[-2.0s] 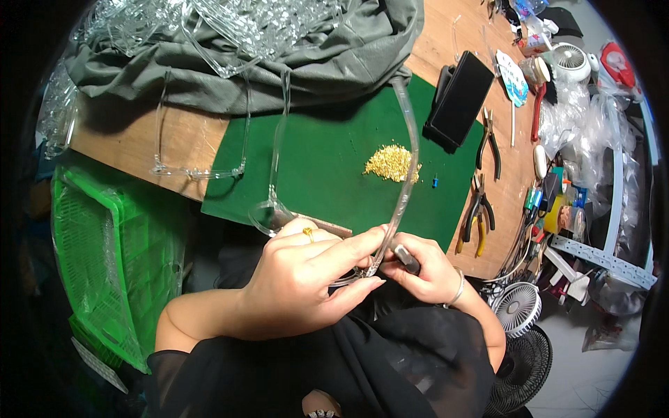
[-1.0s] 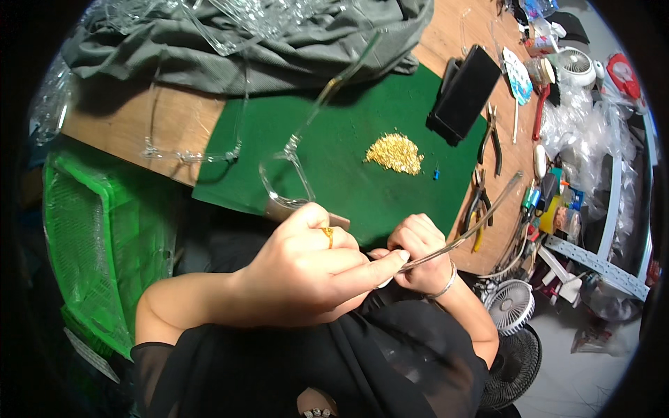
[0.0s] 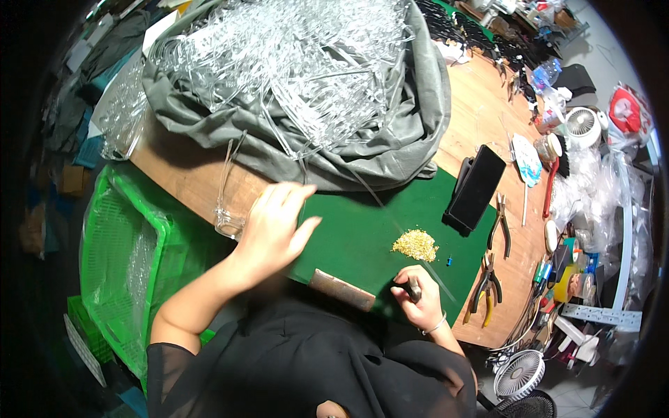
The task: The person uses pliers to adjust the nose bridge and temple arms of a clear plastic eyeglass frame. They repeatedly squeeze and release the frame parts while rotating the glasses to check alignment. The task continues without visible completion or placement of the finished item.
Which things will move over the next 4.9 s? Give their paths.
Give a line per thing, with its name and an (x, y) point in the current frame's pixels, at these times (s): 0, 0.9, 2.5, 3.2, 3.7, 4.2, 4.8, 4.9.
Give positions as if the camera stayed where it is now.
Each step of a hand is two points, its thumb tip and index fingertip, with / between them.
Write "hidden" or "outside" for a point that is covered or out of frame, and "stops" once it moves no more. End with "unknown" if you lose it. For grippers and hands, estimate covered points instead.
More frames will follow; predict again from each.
clear plastic eyeglass frame: (259, 214) (259, 233) stops
clear plastic eyeglass frame: hidden (381, 59) (360, 273) (361, 280) (361, 283) (361, 282) (364, 286) (358, 286)
black-handled pliers with white padded jaw: (413, 287) (397, 292) (428, 330) (433, 338) (431, 341) (430, 340) (431, 345) (426, 345)
left hand: (315, 219)/(313, 186) (335, 27)/(354, 34) (381, 336)/(394, 275) (384, 352)/(403, 292) (381, 354)/(402, 295) (381, 352)/(403, 295) (381, 355)/(403, 300) (380, 357)/(401, 301)
right hand: (392, 289)/(400, 281) (394, 293)/(397, 281) (391, 308)/(399, 308) (388, 332)/(400, 322) stops

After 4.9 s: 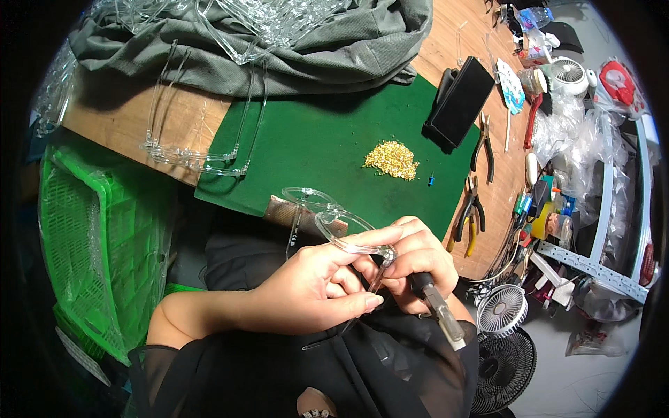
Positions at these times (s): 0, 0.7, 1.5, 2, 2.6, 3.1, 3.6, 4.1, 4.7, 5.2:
clear plastic eyeglass frame: (331, 215) (333, 216) (333, 216) (333, 217) (335, 207) (341, 204) (359, 192) (340, 183) (290, 167) (271, 160)
black-handled pliers with white padded jaw: (430, 294) (427, 299) (428, 304) (424, 300) (393, 277) (390, 285) (389, 281) (392, 259) (390, 212) (380, 287)
left hand: (370, 309)/(388, 233) (368, 313)/(388, 233) (368, 314)/(387, 234) (366, 310)/(386, 233) (359, 301)/(384, 232) (355, 304)/(385, 247) (375, 297)/(394, 257) (373, 300)/(383, 232) (349, 262)/(354, 184) (350, 241)/(350, 171)
right hand: (374, 278)/(390, 269) (370, 280)/(389, 269) (368, 283)/(387, 274) (367, 282)/(384, 270) (384, 282)/(386, 257) (382, 286)/(385, 264) (384, 272)/(392, 260) (388, 261)/(388, 231) (387, 221)/(393, 197) (373, 315)/(354, 324)

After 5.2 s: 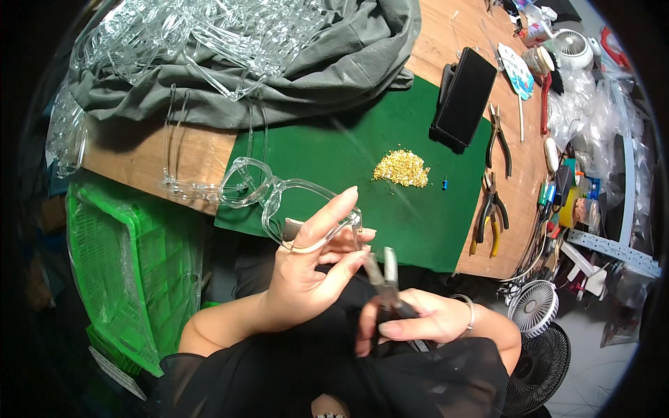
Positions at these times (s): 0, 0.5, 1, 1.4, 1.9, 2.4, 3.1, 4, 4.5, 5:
clear plastic eyeglass frame: (274, 190) (287, 168) (297, 160) (309, 194) (333, 211) (336, 219) stops
black-handled pliers with white padded jaw: (389, 301) (374, 250) (425, 202) (395, 192) (439, 288) (437, 301) (441, 298) (440, 302) (436, 303) (440, 289)
left hand: (359, 258)/(348, 193) (354, 223)/(348, 158) (368, 229)/(351, 156) (367, 282)/(347, 194) (378, 294)/(379, 213) (377, 310)/(383, 229) (376, 318)/(389, 235) (377, 322)/(389, 237) (375, 321)/(389, 238) (369, 311)/(384, 245)
right hand: (381, 329)/(365, 337) (369, 264)/(345, 281) (415, 208)/(421, 201) (393, 198)/(400, 190) (387, 260)/(396, 260) (378, 278)/(392, 272) (380, 287)/(393, 276) (379, 288)/(394, 278) (379, 286)/(394, 279) (397, 274)/(411, 260)

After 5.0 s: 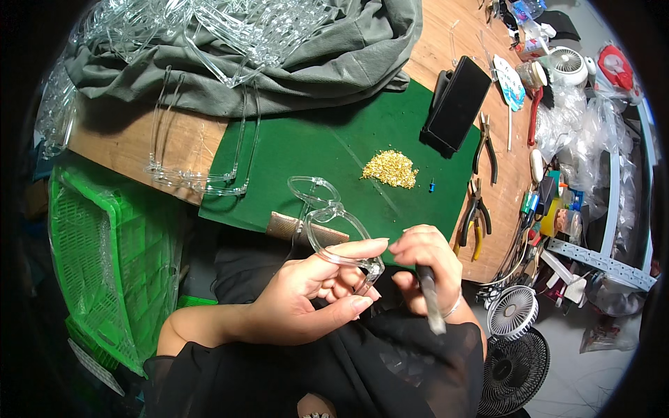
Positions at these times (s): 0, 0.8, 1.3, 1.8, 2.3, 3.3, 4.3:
clear plastic eyeglass frame: (330, 211) (333, 220) (331, 222) (327, 212) (296, 188) (280, 199) (260, 194)
black-handled pliers with white padded jaw: (428, 287) (446, 298) (423, 308) (420, 285) (429, 191) (404, 273) (364, 264)
left hand: (358, 307)/(374, 242) (364, 314)/(377, 237) (370, 319)/(383, 243) (374, 292)/(378, 222) (352, 278)/(342, 199) (338, 278)/(326, 203) (325, 256)/(336, 211)
right hand: (385, 271)/(399, 257) (393, 279)/(407, 269) (371, 287)/(385, 279) (373, 264)/(386, 260) (423, 198)/(431, 190) (348, 268)/(362, 247) (359, 253)/(361, 238)

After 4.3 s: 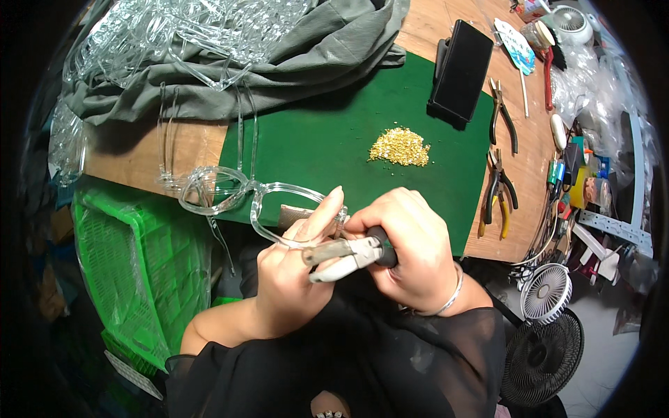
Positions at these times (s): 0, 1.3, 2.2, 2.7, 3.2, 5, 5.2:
clear plastic eyeglass frame: (254, 189) (315, 168) (319, 203) (323, 207) (325, 209) (325, 205) (333, 201)
black-handled pliers with white padded jaw: (368, 251) (419, 171) (434, 280) (434, 287) (430, 289) (406, 269) (405, 273)
left hand: (332, 245)/(333, 198) (356, 277)/(363, 236) (372, 293)/(375, 206) (373, 302)/(380, 215) (371, 302)/(379, 218) (361, 300)/(377, 228) (364, 302)/(381, 240)
right hand: (364, 240)/(361, 224) (413, 180)/(419, 171) (371, 255)/(389, 248) (370, 264)/(389, 256) (372, 262)/(387, 257) (404, 274)/(401, 248) (403, 272)/(404, 253)

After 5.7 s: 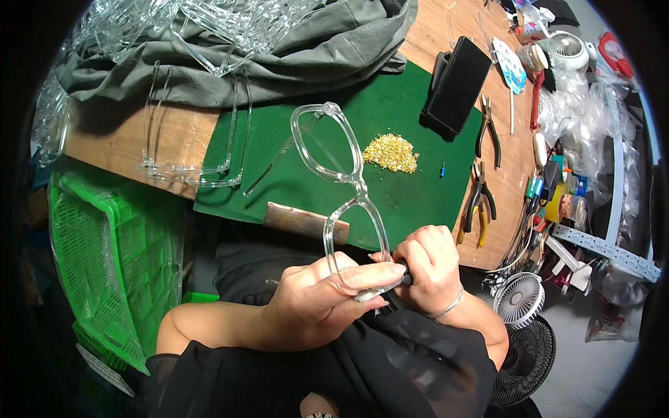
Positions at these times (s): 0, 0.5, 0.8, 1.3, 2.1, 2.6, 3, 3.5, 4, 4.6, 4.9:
clear plastic eyeglass frame: (358, 191) (344, 184) (339, 178) (278, 169) (319, 204) (321, 209) (320, 209) (319, 210) stops
black-handled pliers with white padded jaw: (398, 279) (394, 262) (396, 257) (392, 179) (434, 285) (435, 289) (437, 287) (436, 289) stops
left hand: (379, 301)/(397, 266) (382, 308)/(386, 235) (370, 297)/(376, 228) (340, 281)/(341, 208) (369, 295)/(371, 207) (370, 309)/(380, 220) (369, 312)/(381, 225) (366, 313)/(381, 226) stops
right hand: (389, 263)/(401, 256) (392, 261)/(391, 229) (396, 253)/(396, 225) (387, 188)/(394, 178) (368, 254)/(386, 249) (368, 272)/(385, 259) (369, 275)/(385, 262) (370, 278)/(384, 265) (369, 280)/(384, 263) stops

